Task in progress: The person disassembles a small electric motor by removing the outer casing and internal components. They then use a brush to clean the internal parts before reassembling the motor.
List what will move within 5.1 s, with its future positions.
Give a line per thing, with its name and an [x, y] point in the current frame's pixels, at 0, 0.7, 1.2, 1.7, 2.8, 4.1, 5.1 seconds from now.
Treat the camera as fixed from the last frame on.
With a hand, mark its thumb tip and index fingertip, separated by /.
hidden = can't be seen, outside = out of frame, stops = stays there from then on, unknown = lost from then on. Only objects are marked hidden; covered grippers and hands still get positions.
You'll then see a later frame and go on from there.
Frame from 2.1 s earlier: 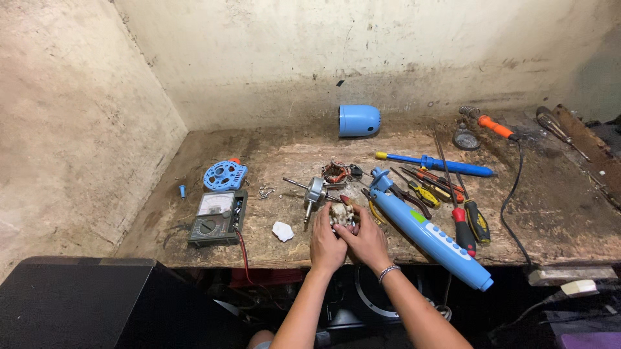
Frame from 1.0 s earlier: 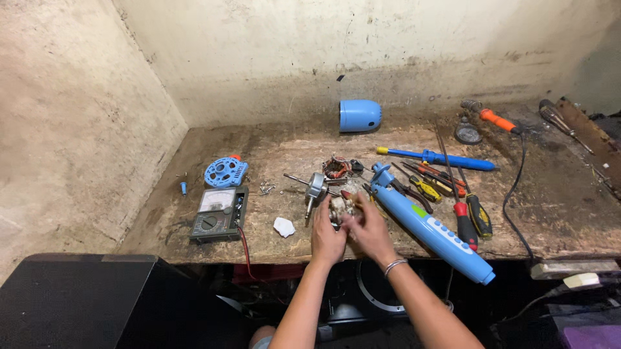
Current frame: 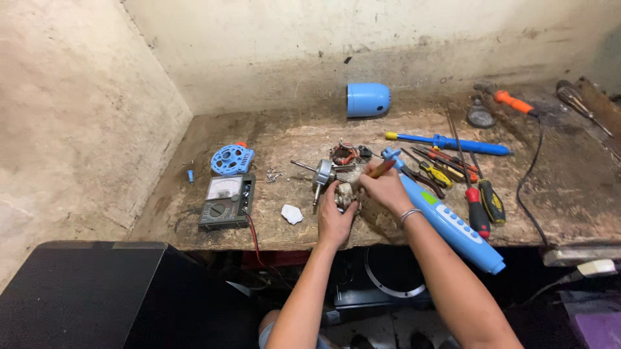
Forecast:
small wooden brush with red tip: [376, 174] [374, 176] [374, 185] [370, 190] [367, 184] [363, 191] [369, 191]
right hand: [360, 180]/[359, 180] [357, 184]/[358, 187] [359, 191]/[362, 192] [358, 191]/[361, 192] [356, 183]/[357, 184] [350, 193]/[356, 198] [357, 186]/[358, 193]

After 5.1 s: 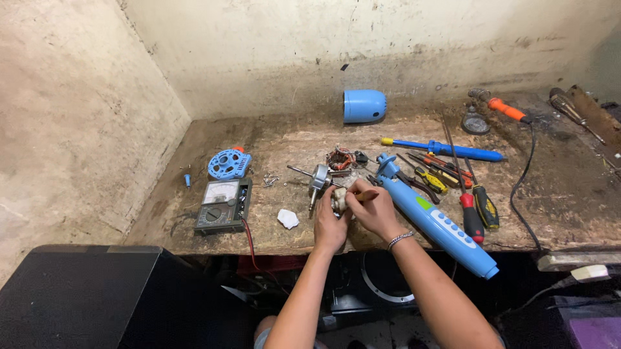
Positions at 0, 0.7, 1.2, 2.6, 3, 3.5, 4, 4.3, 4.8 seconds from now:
small wooden brush with red tip: [363, 197] [357, 196] [357, 193] [374, 181] [372, 184] [368, 181] [371, 185] [375, 174] [370, 183]
metal motor end cover with white gearbox: [340, 200] [338, 201] [338, 201] [344, 202] [350, 199] [350, 197] [347, 201] [353, 203] [356, 200]
left hand: [351, 212]/[333, 189] [352, 210]/[333, 188] [352, 211]/[333, 189] [352, 216]/[330, 186] [354, 219]/[344, 184] [347, 216]/[335, 177] [344, 214]/[331, 177] [349, 216]/[338, 179] [350, 216]/[345, 178]
right hand: [351, 192]/[352, 200] [345, 194]/[347, 195] [343, 194]/[347, 199] [354, 182]/[358, 184] [358, 187]/[362, 182] [354, 189]/[357, 188] [352, 189]/[351, 186] [361, 180]/[364, 177] [359, 187]/[364, 188]

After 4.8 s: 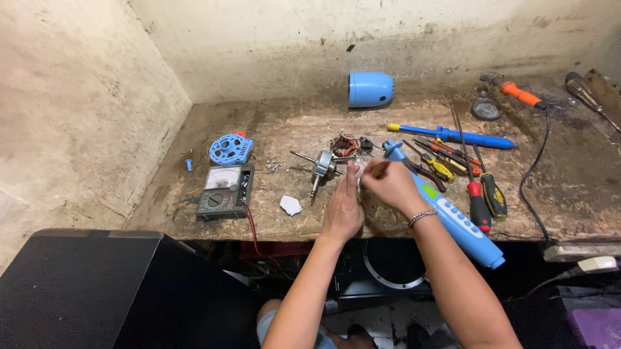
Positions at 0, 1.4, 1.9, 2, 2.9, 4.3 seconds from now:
left hand: [354, 204]/[350, 165] [355, 202]/[352, 164] [352, 200]/[350, 163] [350, 200]/[349, 162] [354, 198]/[346, 157] [351, 203]/[351, 149]

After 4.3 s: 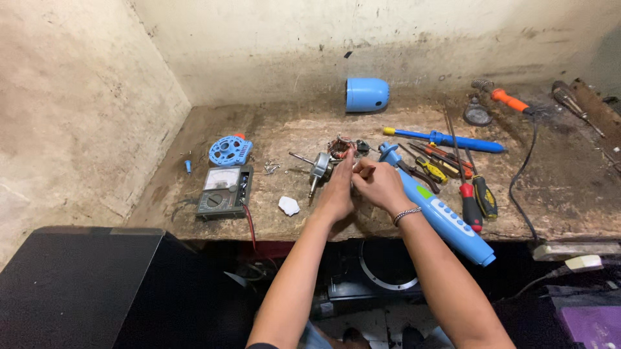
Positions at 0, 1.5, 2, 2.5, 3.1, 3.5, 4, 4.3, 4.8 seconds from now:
small wooden brush with red tip: [363, 172] [363, 164] [362, 168] [362, 165] [369, 165] [371, 167] [370, 158] stops
left hand: [348, 203]/[348, 150] [342, 198]/[342, 148] [343, 197]/[345, 146] [341, 195]/[340, 144] [344, 198]/[347, 146] [345, 197]/[347, 147] [345, 201]/[346, 149] [355, 188]/[341, 148] [360, 211]/[351, 174]
right hand: [356, 175]/[357, 175] [353, 169]/[355, 170] [355, 171]/[358, 173] [351, 166]/[355, 162] [359, 170]/[361, 174] [361, 169]/[361, 176] [357, 165]/[362, 169] stops

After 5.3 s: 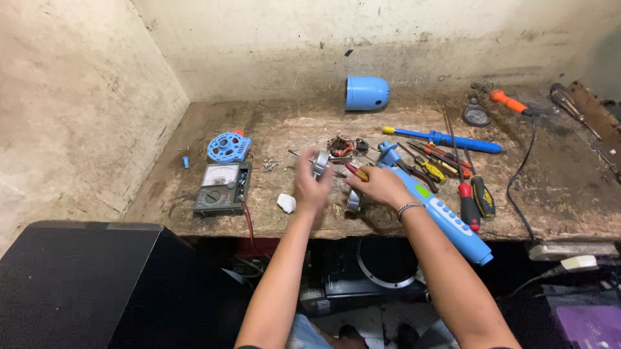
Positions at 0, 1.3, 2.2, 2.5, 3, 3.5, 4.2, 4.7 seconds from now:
small wooden brush with red tip: [358, 174] [364, 159] [423, 130] [421, 111] stops
metal motor cover with rotor and shaft: [320, 164] [319, 163] [336, 162] [339, 162] [336, 159] [323, 156] [314, 161] [331, 158]
left hand: [341, 169]/[316, 150] [318, 154]/[309, 168] [323, 151]/[334, 157] [334, 154]/[330, 152] [333, 152]/[323, 145] [309, 152]/[317, 146] [300, 153]/[309, 148] [318, 152]/[315, 149]
right hand: [346, 179]/[358, 178] [344, 152]/[345, 155] [432, 121]/[415, 129] [349, 152]/[350, 156] [340, 167]/[346, 148] [342, 186]/[352, 160] [340, 153]/[358, 168] [340, 153]/[342, 163]

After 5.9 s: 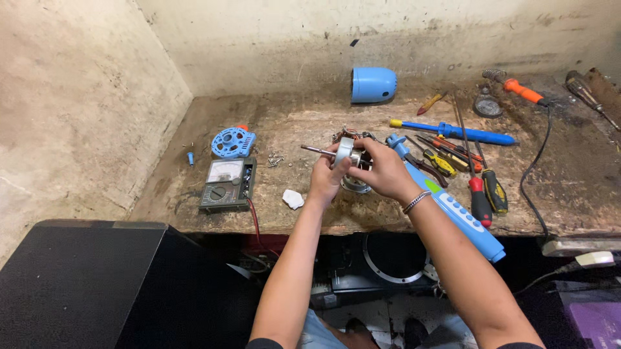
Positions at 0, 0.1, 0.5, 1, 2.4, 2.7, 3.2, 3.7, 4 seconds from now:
left hand: [354, 159]/[346, 143] [352, 159]/[347, 143] [353, 158]/[345, 136] [365, 164]/[345, 133] [372, 164]/[342, 140] [356, 157]/[347, 147] [349, 140]/[343, 157] [343, 139]/[356, 153] [323, 145]/[339, 146]
right hand: [346, 170]/[352, 144] [346, 168]/[353, 146] [351, 157]/[352, 152] [347, 164]/[349, 147] [370, 139]/[352, 154] [351, 157]/[353, 163] [345, 169]/[355, 149] [347, 170]/[357, 147] [346, 174]/[349, 146]

